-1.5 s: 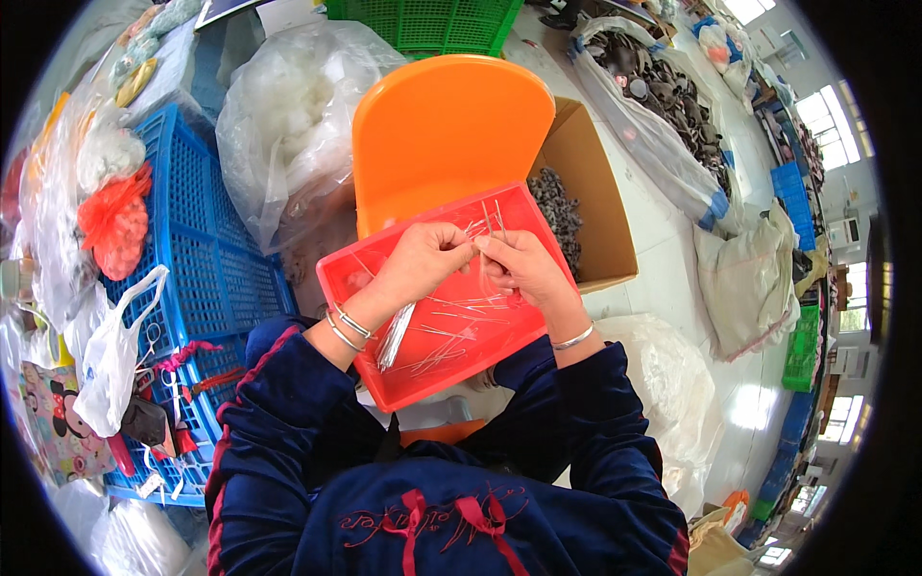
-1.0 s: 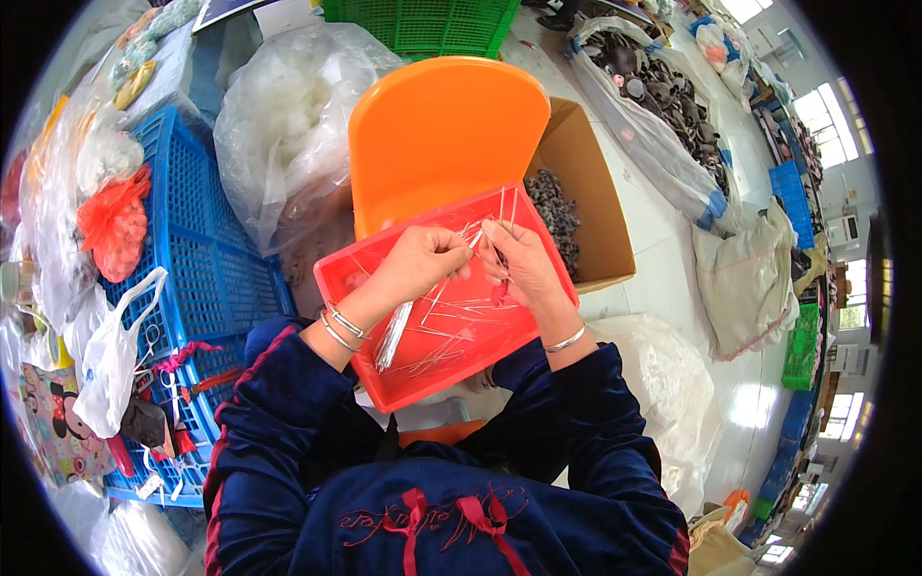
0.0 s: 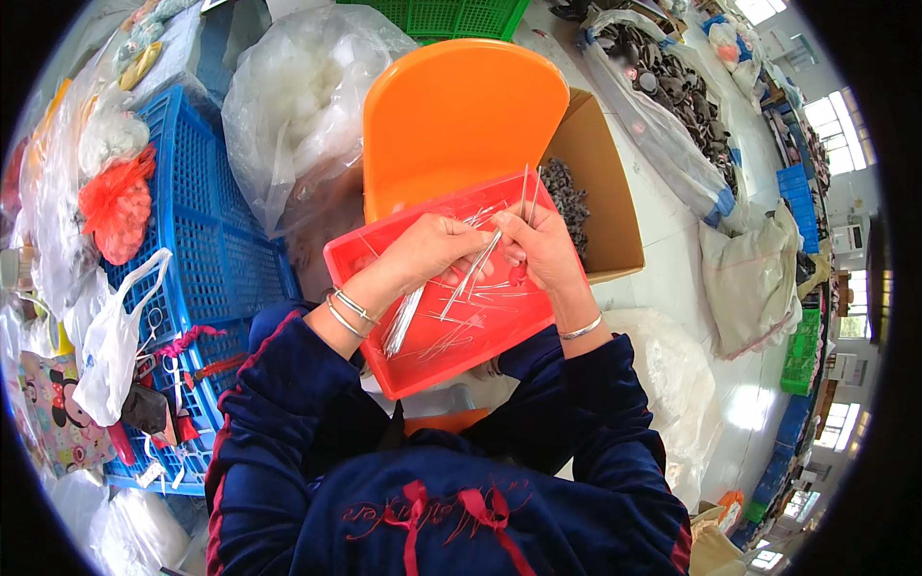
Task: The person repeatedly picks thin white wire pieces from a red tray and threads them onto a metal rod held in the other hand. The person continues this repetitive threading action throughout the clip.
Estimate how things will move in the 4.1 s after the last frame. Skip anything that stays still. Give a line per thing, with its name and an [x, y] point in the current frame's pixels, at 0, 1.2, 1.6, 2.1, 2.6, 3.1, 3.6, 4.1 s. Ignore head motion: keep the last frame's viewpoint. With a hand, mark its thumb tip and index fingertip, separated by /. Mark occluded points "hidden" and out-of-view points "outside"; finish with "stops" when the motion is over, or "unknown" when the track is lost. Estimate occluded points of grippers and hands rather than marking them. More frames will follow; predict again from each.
small bunch of white wires: [473, 269] [478, 268] [490, 265] [494, 261] [498, 257] [492, 252] stops
left hand: [488, 234]/[488, 256] [491, 250]/[496, 264] [499, 265]/[499, 280] [499, 271]/[500, 290] [498, 276]/[499, 295] [491, 271]/[494, 290] [481, 268]/[487, 283] [476, 268]/[476, 285]
right hand: [502, 215]/[505, 225] [504, 209]/[499, 230] [514, 207]/[505, 224] [517, 202]/[508, 220] [519, 201]/[511, 219] [520, 201]/[509, 214] [514, 210]/[507, 215] [540, 200]/[533, 209]

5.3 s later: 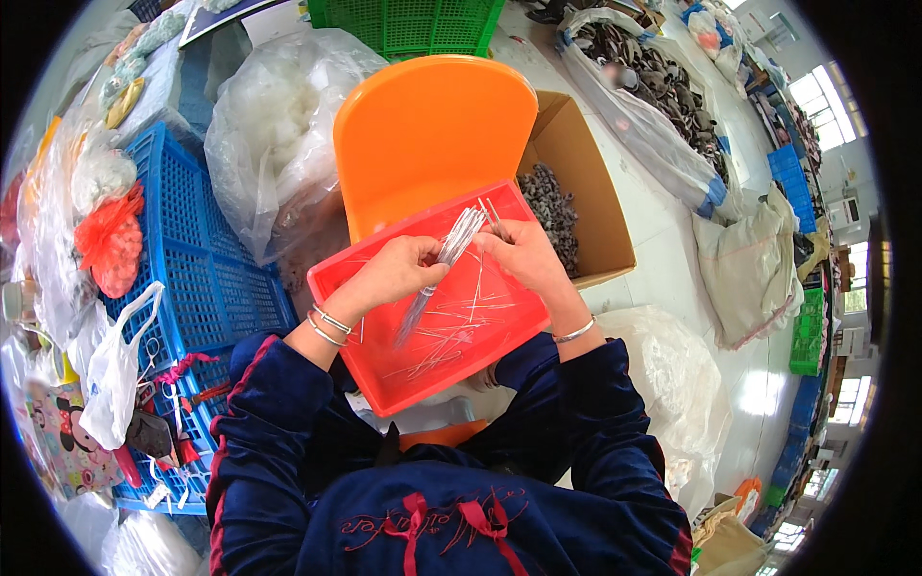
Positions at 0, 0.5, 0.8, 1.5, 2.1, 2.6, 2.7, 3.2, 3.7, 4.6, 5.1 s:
red-handled metal thread snips: [498, 229] [558, 198] [528, 211] [525, 220] [512, 224] [517, 223] [519, 223] [515, 227] [520, 220] [552, 209] [553, 208]
thick bundle of white wires: [436, 269] [418, 271] [382, 333] stops
small bunch of white wires: hidden [494, 223] [484, 235] [461, 263] [464, 251] [466, 258] [467, 260] [470, 259] [473, 264] [486, 268] [486, 266]
left hand: [444, 270]/[443, 270] [424, 275]/[415, 270] [447, 248]/[445, 244] [470, 248]/[469, 264] [468, 250]/[467, 266] [472, 249]/[470, 262] [472, 249]/[469, 263] [473, 252]/[468, 266] [477, 256]/[476, 268] [484, 267]/[486, 274] [481, 268]/[484, 277]
right hand: [480, 240]/[481, 247] [532, 194]/[534, 211] [510, 208]/[513, 225] [498, 214]/[496, 204] [483, 227]/[478, 212] [485, 223]/[483, 218] [487, 221]/[485, 218] [489, 217]/[486, 219] [486, 221]/[486, 217] [526, 195]/[524, 192] [525, 197]/[524, 192]

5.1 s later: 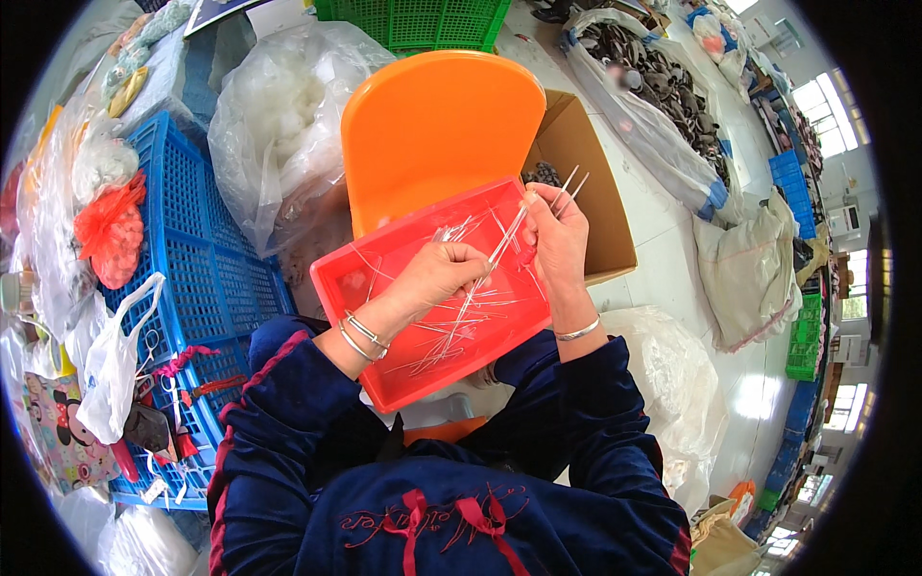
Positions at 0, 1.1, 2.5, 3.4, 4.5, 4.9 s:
red-handled metal thread snips: [559, 206] [509, 262] [511, 236] [513, 236] [512, 217] [497, 231]
small bunch of white wires: [491, 262] hidden [470, 271] [465, 273] [479, 237] [476, 232]
left hand: [486, 265]/[488, 274] [439, 201]/[444, 215] [468, 239]/[469, 238] [473, 245]/[467, 264] [476, 244]/[482, 252] [471, 238]/[481, 249]
right hand: [531, 195]/[531, 189] [484, 262]/[486, 247] [489, 230]/[482, 231] [486, 232]/[485, 238] [498, 219]/[486, 227] [503, 225]/[487, 247]

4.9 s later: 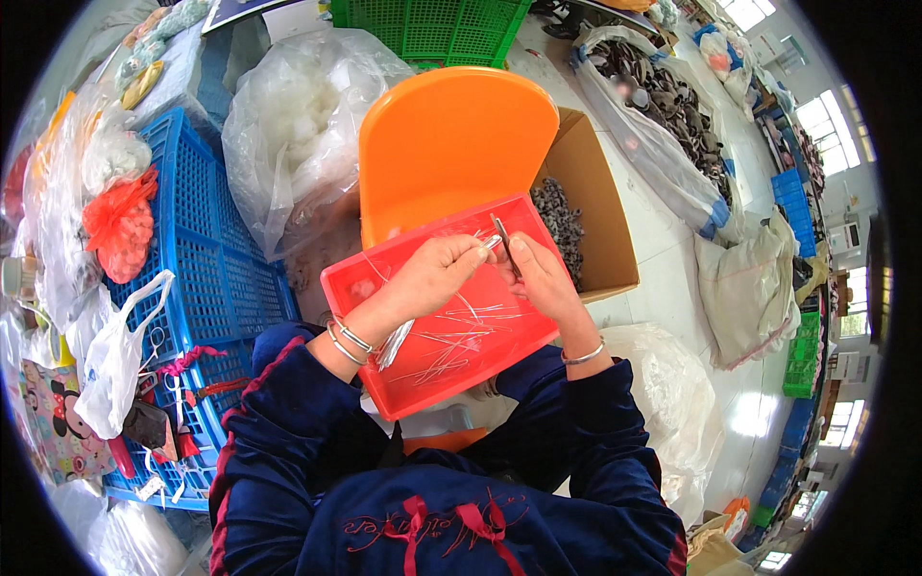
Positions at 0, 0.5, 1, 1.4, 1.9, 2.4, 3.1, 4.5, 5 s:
red-handled metal thread snips: [507, 246] [496, 249] [499, 248] [511, 246] [527, 244] [523, 243] [498, 251] [496, 265] [519, 237]
small bunch of white wires: [487, 246] [487, 254] [492, 255] [496, 258] [492, 266] [483, 266] [490, 251] [498, 269] [484, 254]
left hand: [483, 252]/[491, 263] [488, 258]/[497, 265] [492, 260]/[500, 273] [489, 257]/[493, 281] [492, 269]/[493, 288] [485, 262]/[469, 289] [491, 256]/[494, 268] [486, 277]/[492, 274] [477, 260]/[477, 264]
right hand: [514, 240]/[497, 261] [503, 251]/[496, 272] [505, 250]/[498, 273] [514, 249]/[502, 267] [504, 255]/[500, 256] [496, 254]/[495, 259] [504, 258]/[497, 270] [500, 271]/[498, 276] [507, 248]/[494, 249]

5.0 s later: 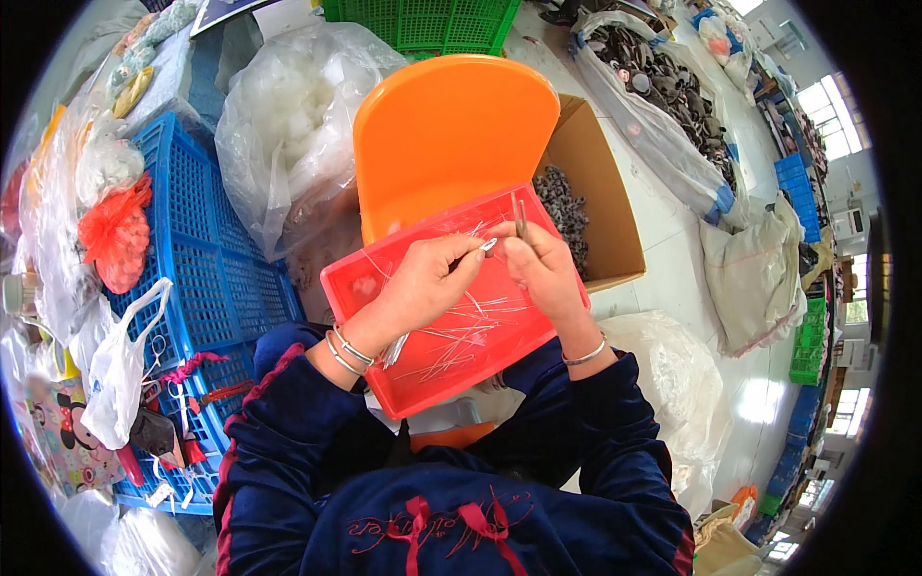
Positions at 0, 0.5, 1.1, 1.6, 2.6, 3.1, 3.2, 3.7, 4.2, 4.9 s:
red-handled metal thread snips: [521, 229] [519, 236] [519, 233] [594, 199] [518, 224] [542, 211] [549, 207] [540, 206] [521, 224] [577, 170]
thick bundle of white wires: [398, 346] [398, 346] [398, 346] [398, 346] [448, 272] [453, 271] [453, 270] [449, 273] [448, 287] [437, 291]
small bunch of white wires: [486, 248] [484, 252] [483, 249] [525, 208] hidden hidden hidden hidden hidden hidden
left hand: [479, 254]/[479, 258] [478, 253]/[482, 269] [476, 256]/[470, 273] [474, 295]/[463, 296] [451, 278]/[439, 269] [458, 282]/[444, 273] [458, 281]/[443, 272] [454, 286]/[443, 277] [476, 265]/[467, 268] [461, 271]/[443, 277]
right hand: [509, 241]/[496, 242] [497, 241]/[491, 246] [499, 241]/[491, 237] [580, 194]/[573, 191] [499, 235]/[495, 232] [516, 217]/[514, 225] [525, 211]/[521, 218] [516, 212]/[512, 216] [495, 232]/[491, 233] [553, 166]/[554, 174]

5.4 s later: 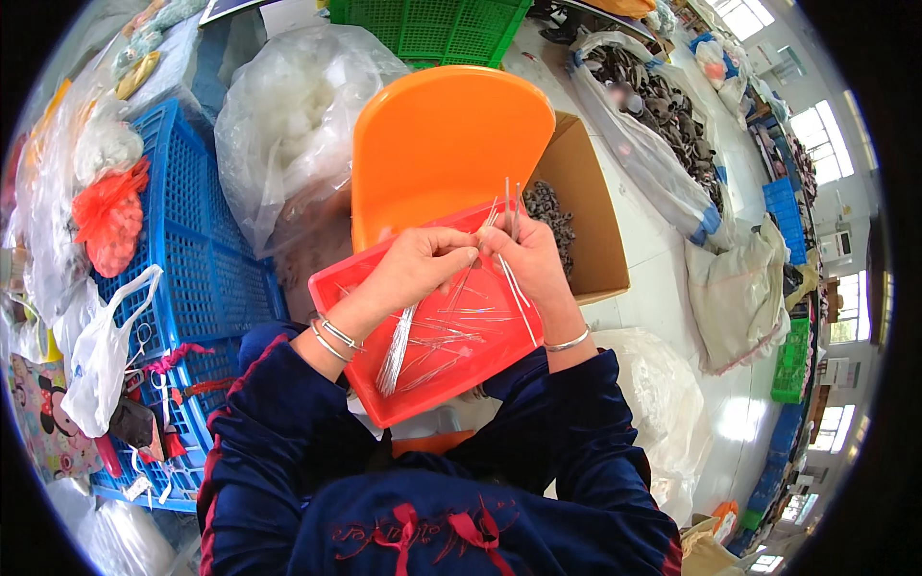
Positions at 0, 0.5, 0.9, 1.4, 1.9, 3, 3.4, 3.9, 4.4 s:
red-handled metal thread snips: [513, 223] [536, 220] [507, 241] [503, 244] [498, 247] [518, 233] [522, 228] [516, 247] [518, 245]
small bunch of white wires: [474, 248] [466, 257] [456, 274] [460, 261] [453, 273] [466, 274] [458, 274] stops
right hand: [489, 230]/[489, 239] [509, 226]/[501, 205] [488, 251]/[477, 223] [488, 252]/[479, 218] [482, 254]/[472, 225] [486, 234]/[483, 235] [499, 226]/[489, 206] [480, 242]/[474, 227] [481, 241]/[474, 236]

